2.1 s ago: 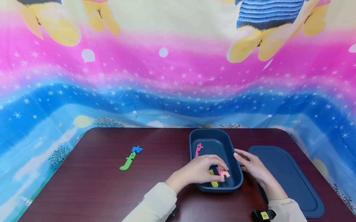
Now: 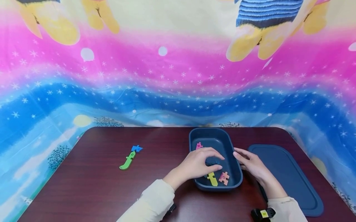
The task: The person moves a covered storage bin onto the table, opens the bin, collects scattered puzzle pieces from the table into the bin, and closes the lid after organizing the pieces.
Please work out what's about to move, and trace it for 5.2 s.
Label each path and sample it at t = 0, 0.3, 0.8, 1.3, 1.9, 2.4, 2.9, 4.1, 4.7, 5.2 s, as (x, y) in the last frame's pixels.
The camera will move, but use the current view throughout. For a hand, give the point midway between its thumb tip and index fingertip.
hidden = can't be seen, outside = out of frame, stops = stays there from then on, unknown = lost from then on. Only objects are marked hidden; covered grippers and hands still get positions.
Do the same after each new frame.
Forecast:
left hand: (226, 165) (220, 161) (211, 159) (197, 160) (187, 163) (178, 167) (168, 169) (143, 163) (133, 161) (131, 162)

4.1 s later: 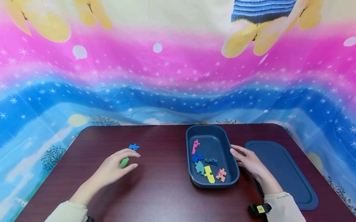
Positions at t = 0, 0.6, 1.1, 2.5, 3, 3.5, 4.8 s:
left hand: (140, 162) (130, 160) (128, 161) (130, 160) (128, 159) (127, 159) (134, 155)

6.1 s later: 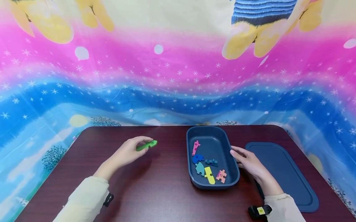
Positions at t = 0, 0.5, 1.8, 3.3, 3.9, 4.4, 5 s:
long green puzzle piece: (147, 146) (155, 143) (175, 143) (194, 144) (201, 145) (205, 148) (207, 149)
left hand: (152, 146) (160, 143) (180, 144) (199, 145) (207, 146) (210, 150) (212, 151)

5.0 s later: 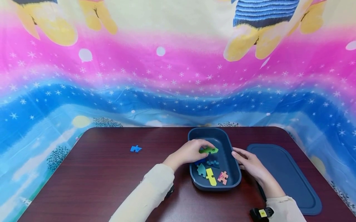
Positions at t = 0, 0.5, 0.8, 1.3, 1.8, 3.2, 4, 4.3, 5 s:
long green puzzle piece: (209, 150) (213, 161) stops
left hand: (214, 152) (214, 152) (212, 152) (209, 151) (206, 153) (186, 150) (175, 152) (170, 151) (161, 150)

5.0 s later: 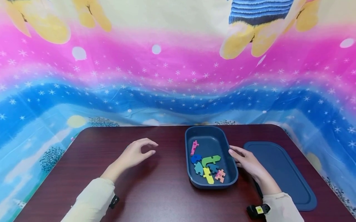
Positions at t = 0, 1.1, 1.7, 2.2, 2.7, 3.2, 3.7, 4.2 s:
left hand: (158, 149) (142, 149) (140, 146) (138, 146) stops

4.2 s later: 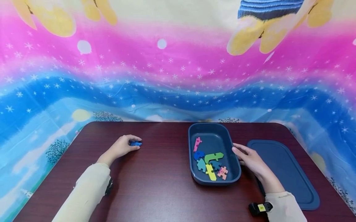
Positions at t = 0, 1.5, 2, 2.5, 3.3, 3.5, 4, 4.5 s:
small bright blue puzzle piece: (136, 144) (147, 141) (149, 140) (153, 139) (162, 135) (164, 135) (170, 135) (175, 136)
left hand: (141, 144) (152, 142) (155, 141) (158, 140) (167, 136) (170, 136) (175, 136) (181, 138)

